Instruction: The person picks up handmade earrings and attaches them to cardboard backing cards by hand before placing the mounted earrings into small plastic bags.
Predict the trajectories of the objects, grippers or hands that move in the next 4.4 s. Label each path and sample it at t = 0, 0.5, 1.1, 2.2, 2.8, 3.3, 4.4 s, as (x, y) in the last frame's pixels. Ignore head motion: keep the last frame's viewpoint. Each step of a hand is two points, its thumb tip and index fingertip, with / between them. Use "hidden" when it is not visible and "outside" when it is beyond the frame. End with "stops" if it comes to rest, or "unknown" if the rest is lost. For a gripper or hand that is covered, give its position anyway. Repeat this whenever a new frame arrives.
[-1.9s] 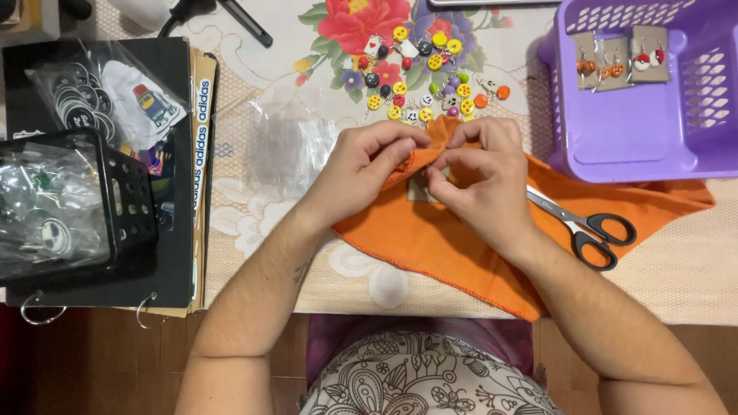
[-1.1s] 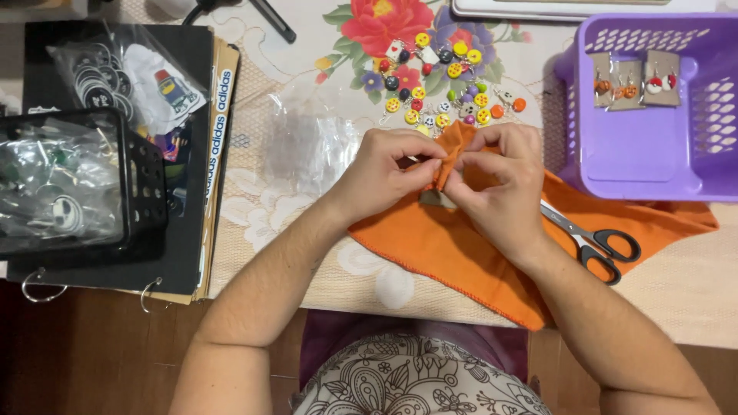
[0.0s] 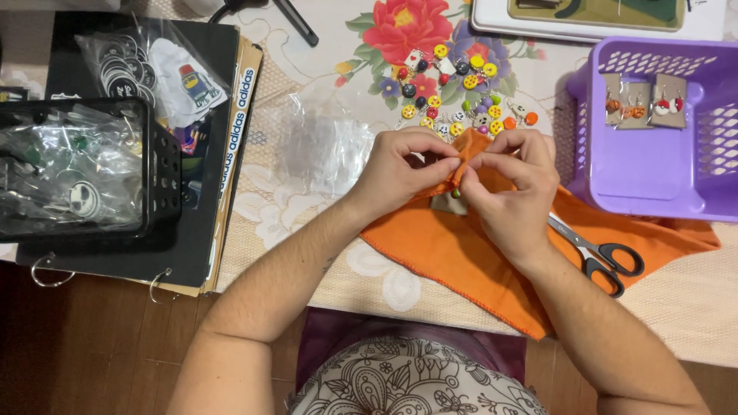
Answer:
orange cloth: (487, 249) (485, 250) (487, 249) (485, 249) (485, 248) (487, 244) (490, 232)
striped bead earring: (455, 193) (457, 187) hidden hidden (462, 170) (469, 177) (469, 172)
left hand: (455, 164)/(460, 153) (448, 163)/(460, 153) (456, 166)/(462, 153) (455, 165)/(461, 156) (446, 164)/(453, 150) (430, 136)/(440, 126) (402, 124)/(398, 106)

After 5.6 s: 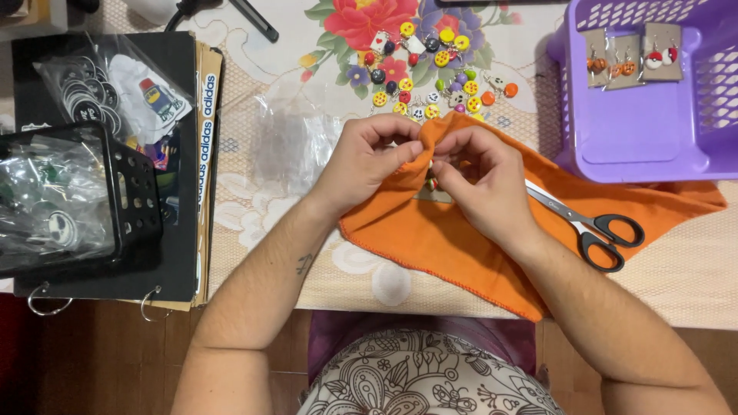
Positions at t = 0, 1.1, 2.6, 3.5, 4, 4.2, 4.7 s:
orange cloth: (470, 231) (471, 226) (500, 236) stops
brown cardboard earring card: (434, 190) (434, 190) (432, 157) hidden hidden (542, 42) hidden
striped bead earring: (431, 171) (434, 158) (458, 142) (515, 61) (524, 62) stops
left hand: (422, 146)/(427, 136) (407, 129)/(411, 121) (420, 152)/(418, 130) (492, 50)/(501, 49) (487, 47)/(502, 38) (489, 47)/(498, 36) (483, 45)/(497, 38)
right hand: (432, 166)/(436, 153) (442, 157)/(443, 156) (464, 141)/(474, 136) (532, 49)/(543, 72) (536, 49)/(550, 65) stops

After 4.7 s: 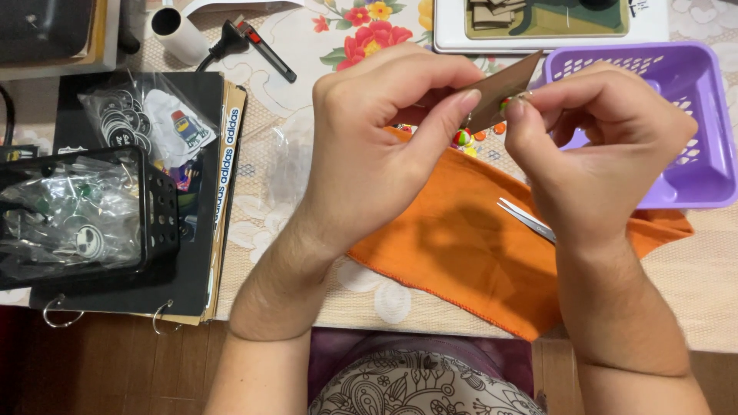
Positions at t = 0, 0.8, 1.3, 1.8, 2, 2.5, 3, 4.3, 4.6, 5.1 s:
brown cardboard earring card: (503, 92) (522, 92) (484, 66) (486, 66) (493, 69) (484, 61) (481, 68) (459, 69) (448, 95) (432, 177)
striped bead earring: (505, 106) (492, 96) (483, 89) (498, 90) (508, 89) (505, 79) (511, 63) (467, 91) (449, 115) (436, 190)
left hand: (471, 91)/(482, 86) (463, 109)/(505, 113) (463, 64)/(464, 52) (459, 63)/(462, 50) (463, 61)/(468, 53) (458, 53)/(458, 41) (462, 59)/(461, 47) (440, 41)/(444, 35) (439, 64)/(435, 74) (362, 100)/(363, 97)
right hand: (518, 94)/(527, 109) (536, 113)/(536, 111) (465, 96)/(495, 91) (487, 92)/(511, 94) (493, 87)/(513, 90) (481, 77)/(523, 78) (505, 62)/(522, 65) (502, 75)/(505, 70) (454, 114)/(469, 123) (446, 194)/(452, 204)

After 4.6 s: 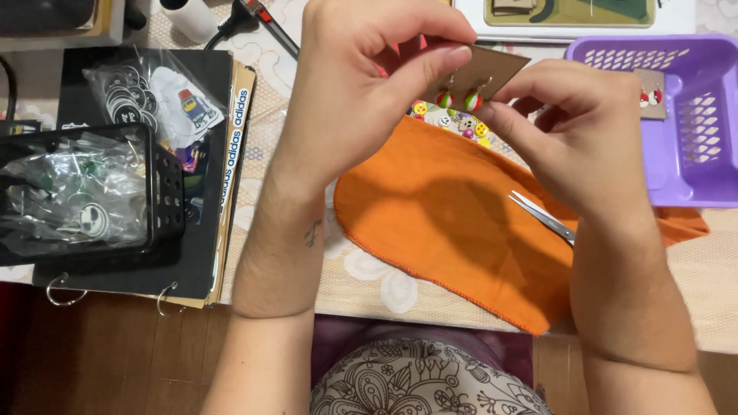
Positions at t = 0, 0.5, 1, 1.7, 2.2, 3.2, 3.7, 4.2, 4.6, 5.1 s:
brown cardboard earring card: (475, 78) (445, 167) (431, 177) (433, 174) (434, 173) (434, 174) (452, 159) (470, 165) (468, 169) (478, 151)
striped bead earring: (473, 101) (449, 180) (434, 188) (437, 185) (437, 185) (437, 184) (455, 171) (479, 178) (473, 181) (483, 164)
small clear plastic bag: hidden hidden hidden (313, 152) (310, 157) (389, 78) (341, 144) (387, 60) (456, 133) (452, 124)
left hand: (470, 44)/(466, 54) (377, 85)/(377, 82) (326, 128)/(323, 114) (299, 127)/(296, 124) (300, 141)/(294, 126) (388, 32)/(378, 45) (331, 110)/(329, 108) (359, 61)/outside (474, 151)/(510, 99) (461, 115)/(451, 60)
right hand: (476, 101)/(490, 111) (458, 186)/(464, 195) (448, 196)/(448, 192) (449, 194)/(449, 189) (448, 196)/(450, 191) (452, 191)/(453, 198) (466, 182)/(467, 181) (484, 175)/(488, 185) (483, 181)/(486, 181) (490, 166)/(496, 168)

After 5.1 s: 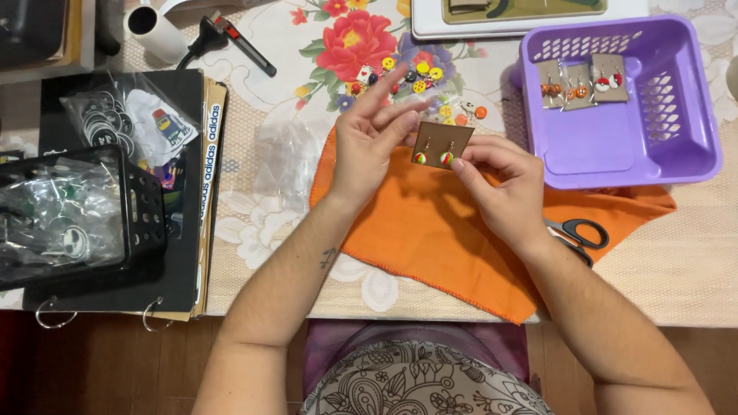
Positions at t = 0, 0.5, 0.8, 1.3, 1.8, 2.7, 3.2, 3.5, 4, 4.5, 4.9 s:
orange cloth: (455, 221) (455, 221) (455, 221) (455, 221) (455, 221) (455, 221) (455, 221) (455, 224) (439, 227) (440, 222) (441, 221)
brown cardboard earring card: (441, 145) (446, 137) (446, 150) (447, 138) (447, 145) (436, 123) (365, 135) (338, 119) (331, 107) (357, 122) (361, 123)
striped bead earring: (446, 158) (451, 149) (447, 163) (453, 149) (456, 153) (442, 135) (376, 146) (348, 129) (337, 117) hidden hidden
small clear plastic bag: (412, 121) (419, 141) (423, 153) (430, 171) hidden hidden (352, 167) (326, 160) (321, 148) hidden hidden
left hand: (418, 111)/(404, 60) (425, 125)/(431, 121) (432, 133)/(438, 130) (431, 124)/(433, 117) (433, 137)/(433, 129) (417, 119)/(419, 121) (346, 124)/(346, 123) (317, 112)/(320, 111) (312, 103)/(314, 97) (340, 118)/(345, 115) (345, 121)/(350, 118)
right hand: (454, 159)/(459, 161) (460, 151)/(466, 135) (471, 143)/(476, 132) (441, 161)/(461, 149) (451, 154)/(463, 150) (474, 173)/(474, 168) (419, 135)/(413, 127) (372, 112)/(380, 116) (373, 151)/(376, 149) (378, 124)/(388, 100) (381, 123)/(386, 106)

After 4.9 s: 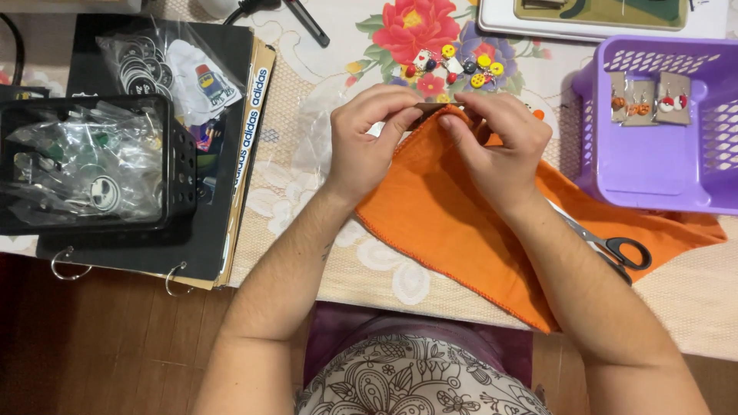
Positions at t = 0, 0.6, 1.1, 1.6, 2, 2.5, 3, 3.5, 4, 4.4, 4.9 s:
orange cloth: (487, 221) (488, 221) (488, 221) (487, 222) (487, 222) (500, 230) stops
brown cardboard earring card: (434, 108) (431, 110) (432, 112) (432, 113) (436, 111) (419, 101) (430, 115) (575, 80) (597, 101) (601, 115) outside
striped bead earring: hidden hidden hidden hidden hidden (426, 117) (441, 131) (577, 100) (597, 124) (598, 139) (721, 140)
small clear plastic bag: hidden hidden hidden hidden hidden hidden hidden (634, 8) (696, 1) (686, 22) (678, 85)
left hand: (416, 104)/(423, 101) (417, 105)/(424, 101) (418, 107)/(425, 103) (418, 108)/(425, 104) (419, 109)/(420, 109) (397, 94)/(398, 86) (413, 107)/(416, 100) outside outside (632, 7)/(654, 17) (638, 85)/(641, 74)
right hand: (447, 112)/(457, 94) (446, 113)/(452, 108) (448, 116)/(456, 106) (448, 115)/(455, 109) (445, 116)/(463, 87) (419, 152)/(435, 111) (452, 107)/(458, 106) (623, 62)/(633, 58) (649, 81)/(660, 81) (649, 96)/(653, 93) outside

